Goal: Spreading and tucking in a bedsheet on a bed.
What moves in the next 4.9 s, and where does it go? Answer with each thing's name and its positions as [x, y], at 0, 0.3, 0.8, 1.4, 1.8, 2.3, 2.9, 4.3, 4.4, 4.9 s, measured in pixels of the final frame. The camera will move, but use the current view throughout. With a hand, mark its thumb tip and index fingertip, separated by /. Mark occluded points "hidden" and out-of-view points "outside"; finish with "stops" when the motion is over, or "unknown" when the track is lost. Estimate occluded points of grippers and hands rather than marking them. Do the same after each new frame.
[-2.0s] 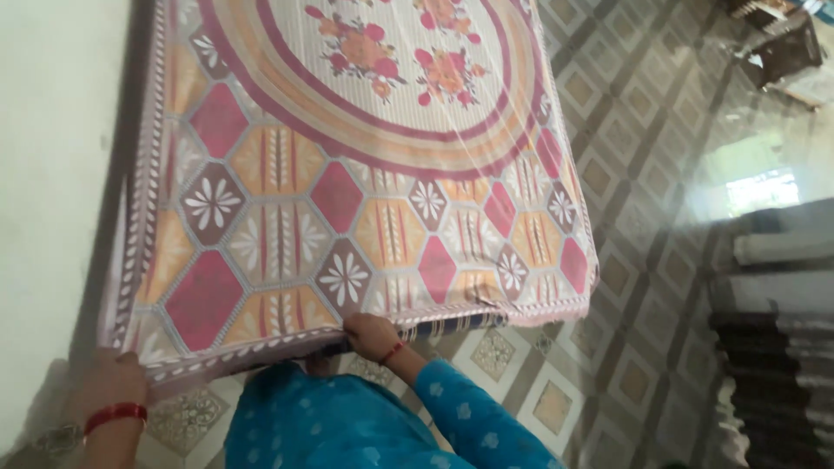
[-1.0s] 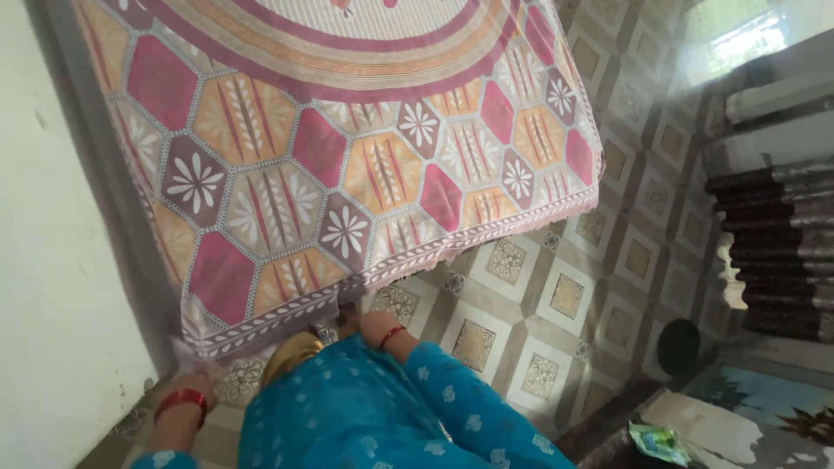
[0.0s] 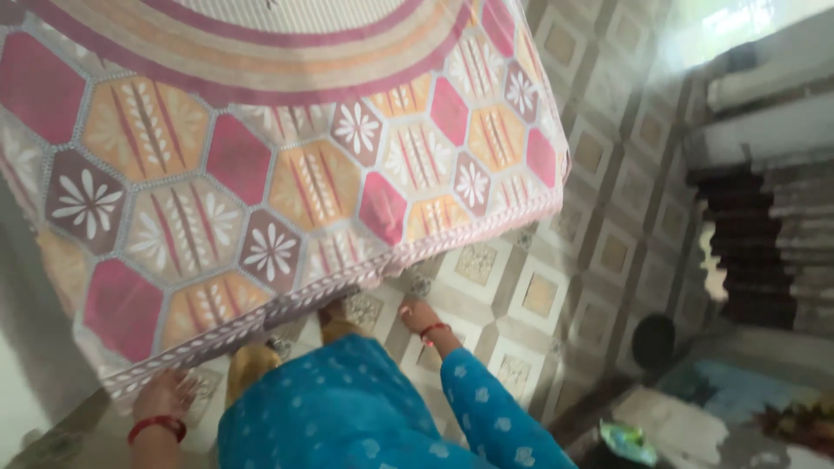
pink and orange patterned bedsheet: [280, 150] [278, 133] [292, 153] [293, 158] [282, 153] [283, 155] [278, 166] [393, 92] [409, 94] [433, 77]
left hand: [174, 365]/[176, 361] [187, 341]/[191, 343] [179, 345]/[187, 354] [186, 366]/[184, 370] [147, 360]/[156, 359] [112, 393]/[136, 384] [131, 408]/[123, 422] [430, 248]/[412, 233] [444, 234]/[429, 217] [498, 173]/[486, 159]
right hand: [401, 308]/[399, 310] [393, 274]/[393, 269] [396, 251]/[398, 258] [416, 266]/[417, 268] [409, 268]/[413, 268] [413, 267]/[418, 268] [411, 270]/[414, 273] [538, 268]/[538, 260] [539, 266]/[538, 258] [559, 216]/[558, 210]

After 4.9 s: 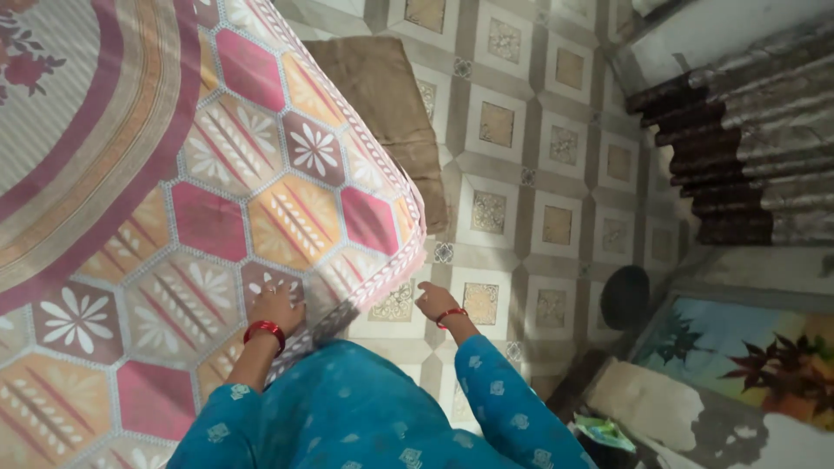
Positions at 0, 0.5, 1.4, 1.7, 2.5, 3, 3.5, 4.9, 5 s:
pink and orange patterned bedsheet: [169, 215] [173, 209] [209, 248] [218, 244] [197, 232] [194, 197] [249, 169] [141, 128] [146, 129]
left hand: [302, 303]/[287, 285] [331, 287]/[315, 278] [378, 267]/[366, 266] [382, 254]/[367, 249] [390, 269]/[378, 266] [405, 261]/[390, 255] [413, 186]/[393, 189] [297, 72]/[288, 88] [298, 67]/[292, 84]
right hand: [417, 301]/[419, 287] [419, 249]/[417, 238] [425, 223]/[427, 224] [423, 227]/[430, 231] [443, 213]/[441, 201] [449, 225]/[441, 215] [475, 120]/[465, 117] [257, 18]/[266, 21] [257, 22]/[264, 27]

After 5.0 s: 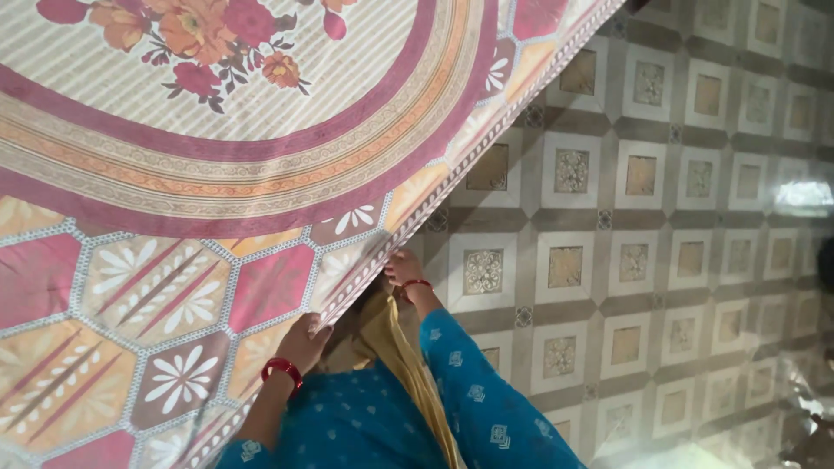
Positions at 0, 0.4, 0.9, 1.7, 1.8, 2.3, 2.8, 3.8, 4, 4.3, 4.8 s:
pink and orange patterned bedsheet: [228, 176] [261, 161] [304, 138] [361, 87] [369, 86] [405, 31] [398, 29] outside outside outside outside
left hand: [330, 326]/[317, 315] [353, 311]/[339, 300] [405, 254]/[390, 241] [443, 219]/[428, 210] [450, 209]/[435, 198] [497, 139]/[480, 132] [505, 108]/[486, 102] [568, 61]/[549, 57] [590, 48]/[572, 42] [621, 22]/[599, 19] outside
right hand: [393, 252]/[391, 258] [397, 265]/[397, 272] [458, 199]/[444, 204] [473, 196]/[472, 197] [485, 190]/[484, 189] [517, 140]/[513, 141] [532, 133]/[531, 137] [577, 66]/[572, 66] [605, 44]/[598, 46] [641, 31]/[635, 33] outside

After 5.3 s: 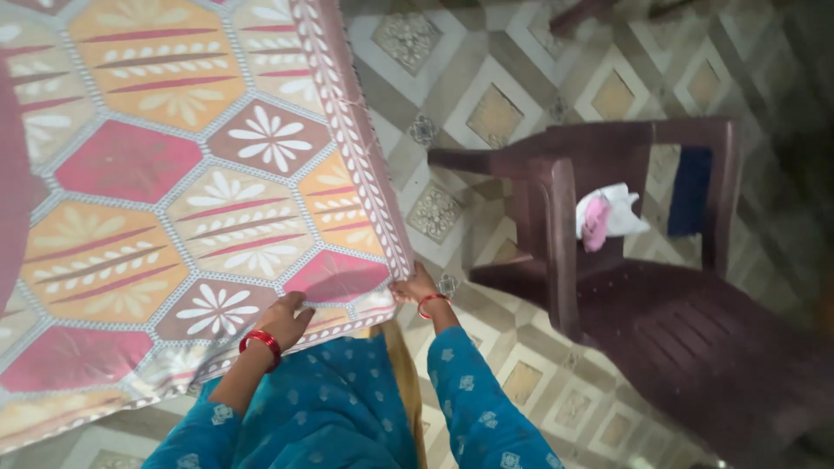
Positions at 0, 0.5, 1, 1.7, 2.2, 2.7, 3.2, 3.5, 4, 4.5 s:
pink and orange patterned bedsheet: [182, 195] [169, 211] [190, 239] [182, 215] [181, 174] [159, 176] [141, 182] [110, 203] [96, 215] [82, 253]
left hand: [310, 310]/[301, 296] [309, 316]/[297, 307] [304, 325]/[299, 323] [239, 312]/[254, 310] [258, 317]/[262, 311] [264, 333]/[269, 341] [187, 367]/[163, 379] [201, 347]/[189, 357] [222, 374]/[227, 368] [136, 405]/[139, 395]
right hand: [392, 285]/[411, 260] [424, 293]/[429, 290] [397, 297]/[399, 286] [420, 249]/[404, 249] [427, 265]/[425, 262] [414, 271]/[422, 256] [408, 268]/[408, 242] [405, 271]/[406, 248] [364, 285]/[357, 272] [248, 337]/[245, 328]

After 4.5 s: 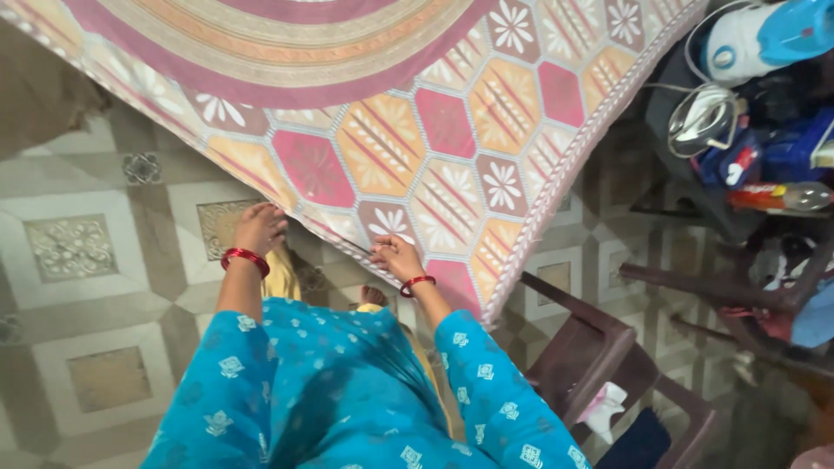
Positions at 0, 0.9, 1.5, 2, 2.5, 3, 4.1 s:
pink and orange patterned bedsheet: [378, 111] [357, 83] [343, 90] [339, 102] [341, 105] [341, 109] [345, 86]
left hand: [271, 206]/[272, 203] [267, 115]/[276, 123] [243, 147]/[248, 152] [190, 127]/[195, 129] [187, 136]/[187, 142] [205, 134]/[210, 143] [177, 148]/[184, 160]
right hand: [379, 245]/[376, 239] [286, 211]/[302, 195] [356, 262]/[363, 262] [386, 273]/[385, 274] [381, 301]/[380, 302] [399, 285]/[397, 284] [426, 296]/[413, 301]

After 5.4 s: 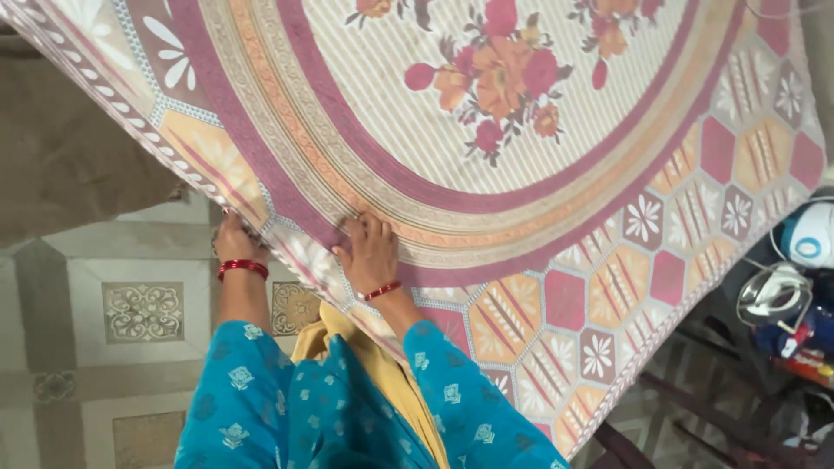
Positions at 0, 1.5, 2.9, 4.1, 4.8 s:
pink and orange patterned bedsheet: [482, 156] outside outside outside outside
left hand: [229, 211]/[237, 207] [137, 160]/[143, 167] outside outside outside
right hand: [337, 249]/[348, 220] [197, 128]/[196, 65] outside outside outside

